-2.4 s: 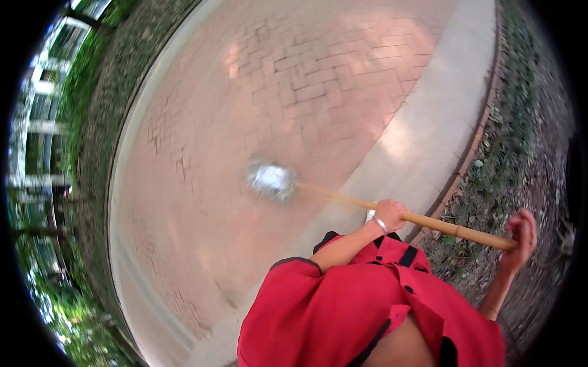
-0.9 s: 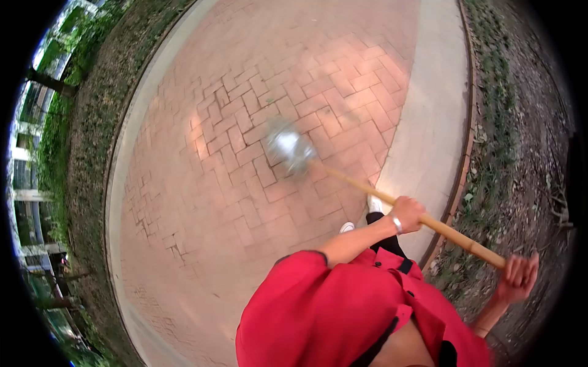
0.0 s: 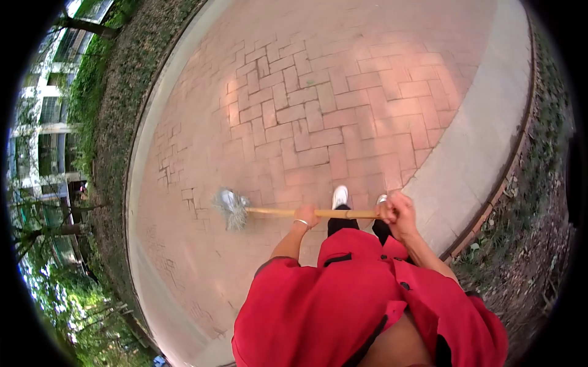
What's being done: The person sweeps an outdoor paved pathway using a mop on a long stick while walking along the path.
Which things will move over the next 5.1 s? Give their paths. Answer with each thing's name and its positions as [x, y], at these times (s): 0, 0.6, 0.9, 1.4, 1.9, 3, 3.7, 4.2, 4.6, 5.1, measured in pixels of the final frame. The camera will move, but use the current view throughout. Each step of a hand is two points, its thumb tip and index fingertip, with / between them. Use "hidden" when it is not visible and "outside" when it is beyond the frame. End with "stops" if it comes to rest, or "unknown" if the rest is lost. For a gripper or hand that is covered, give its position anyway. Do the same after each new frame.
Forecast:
grey string mop with bamboo handle: [285, 213] [376, 94] [319, 85] [227, 194] [321, 164] [236, 210] [409, 253] [278, 271] [216, 288] [232, 277]
left hand: [321, 213]/[319, 211] [424, 141]/[425, 138] [366, 111]/[365, 109] [262, 191]/[260, 191] [379, 180]/[373, 183] [273, 211]/[274, 211] [436, 280]/[431, 277] [323, 285]/[320, 285] [246, 277]/[245, 276] [260, 286]/[258, 285]
right hand: [395, 193]/[397, 207] [522, 209]/[508, 231] [396, 98]/[392, 118] [264, 145]/[267, 154] [487, 216]/[474, 232] [288, 175]/[291, 187] outside outside [231, 290]/[237, 297] [236, 345]/[234, 334]

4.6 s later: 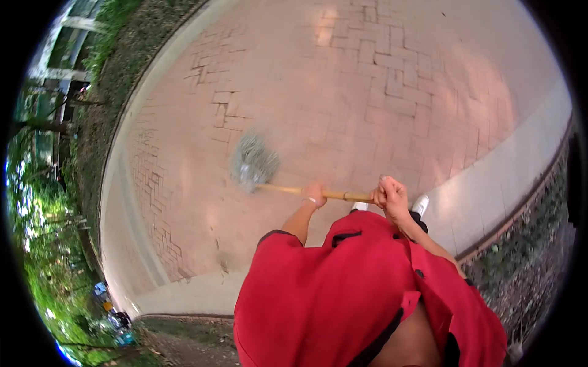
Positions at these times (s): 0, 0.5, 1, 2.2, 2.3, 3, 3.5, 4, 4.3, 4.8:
grey string mop with bamboo handle: [297, 191] [368, 167] [298, 118] outside [343, 3] outside outside outside outside outside
left hand: [329, 192]/[327, 192] [430, 180]/[424, 179] [334, 140]/[332, 140] [396, 27]/[393, 26] [363, 32]/[360, 34] [455, 4]/[457, 6] [473, 7]/[473, 8] outside outside outside
right hand: [391, 177]/[392, 192] [560, 168]/[553, 158] [388, 78]/[391, 90] outside outside unknown

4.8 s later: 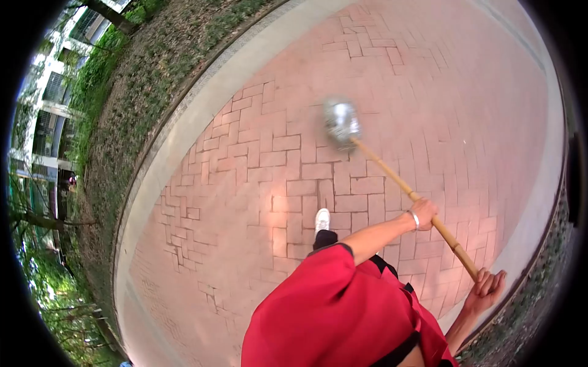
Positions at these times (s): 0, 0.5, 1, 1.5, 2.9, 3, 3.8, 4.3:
grey string mop with bamboo handle: [400, 182] [295, 167] [202, 258] [240, 272] [210, 341] [215, 342] [183, 362] [186, 340]
left hand: [425, 220]/[428, 218] [342, 193]/[340, 192] [236, 252]/[236, 250] [284, 290]/[282, 289] [234, 358]/[232, 356] [239, 360]/[238, 358] [202, 357]/[203, 355] [202, 345]/[202, 344]
right hand: [504, 273]/[494, 284] [369, 208]/[366, 234] [224, 228]/[229, 238] outside outside outside [180, 359]/[184, 363] [176, 366]/[177, 366]

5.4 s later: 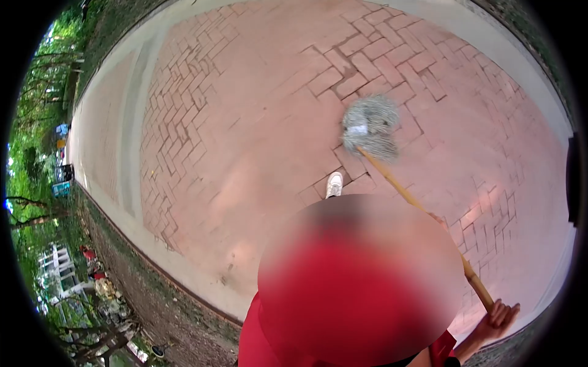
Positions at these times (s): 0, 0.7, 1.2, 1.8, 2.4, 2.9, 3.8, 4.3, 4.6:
grey string mop with bamboo handle: [404, 193] [265, 168] [225, 152] [225, 221] [145, 195] [138, 187] [123, 157] [147, 157] [142, 130]
left hand: [437, 238]/[437, 236] [331, 175]/[333, 174] [278, 139]/[278, 141] [242, 181]/[248, 187] [162, 166]/[164, 167] [152, 158]/[153, 159] [138, 129]/[138, 130] [173, 135]/[173, 136] [162, 100]/[162, 99]
right hand: [516, 311]/[514, 305] [491, 168]/[478, 152] [285, 74]/[298, 86] [166, 156]/[170, 151] [111, 156]/[116, 152] [104, 123]/[108, 120] [97, 105]/[102, 102] [116, 120]/[118, 115] [104, 83]/[106, 83]

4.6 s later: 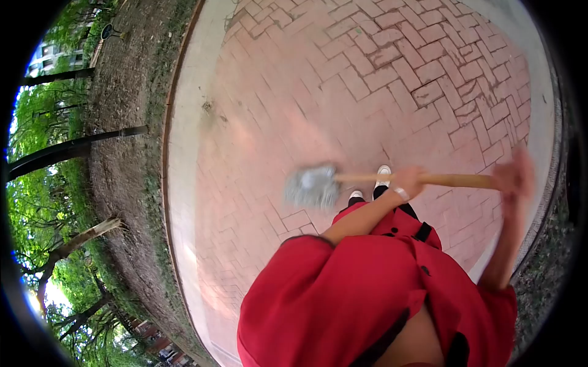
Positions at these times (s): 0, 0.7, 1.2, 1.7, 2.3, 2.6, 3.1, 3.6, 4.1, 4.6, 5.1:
grey string mop with bamboo handle: [375, 178] [277, 155] [220, 261] [219, 204] [170, 149] [165, 204] [197, 281] [184, 249] [175, 139] [158, 120] [168, 148]
left hand: [421, 180]/[423, 178] [348, 148]/[346, 144] [248, 235]/[248, 237] [256, 181]/[254, 180] [207, 118]/[205, 118] [174, 166]/[172, 167] [209, 258]/[211, 260] [204, 231]/[207, 236] [211, 127]/[211, 128] [194, 107]/[195, 110] [203, 141]/[203, 148]
right hand: [520, 158]/[512, 169] [467, 178]/[465, 191] [195, 239]/[205, 241] [195, 172]/[207, 182] [111, 144]/[127, 141] [99, 156]/[110, 151] [166, 260]/[170, 259] [163, 234]/[167, 234] [159, 146]/[166, 153] [150, 102]/[160, 109] [156, 115]/[160, 119]

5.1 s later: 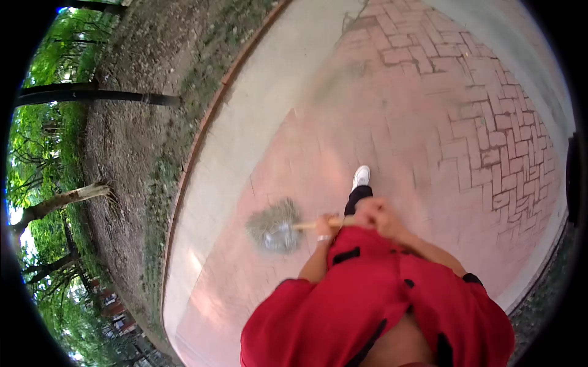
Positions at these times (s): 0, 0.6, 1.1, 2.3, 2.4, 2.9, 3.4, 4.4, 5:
grey string mop with bamboo handle: [310, 226] [392, 57] [377, 188] [450, 92] [443, 138] [455, 200] [513, 148] [328, 62] [237, 92]
left hand: [341, 213]/[336, 221] [429, 91]/[424, 93] [397, 179]/[393, 185] [454, 112]/[447, 119] [446, 148]/[438, 155] [459, 217]/[458, 215] [520, 185]/[517, 185] [389, 79]/[387, 76] [293, 68]/[290, 67]
right hand: [366, 206]/[377, 221] [499, 130]/[493, 153] [497, 186]/[495, 203] [554, 179]/[544, 197] [549, 200]/[539, 216] [538, 232]/[530, 247] unknown

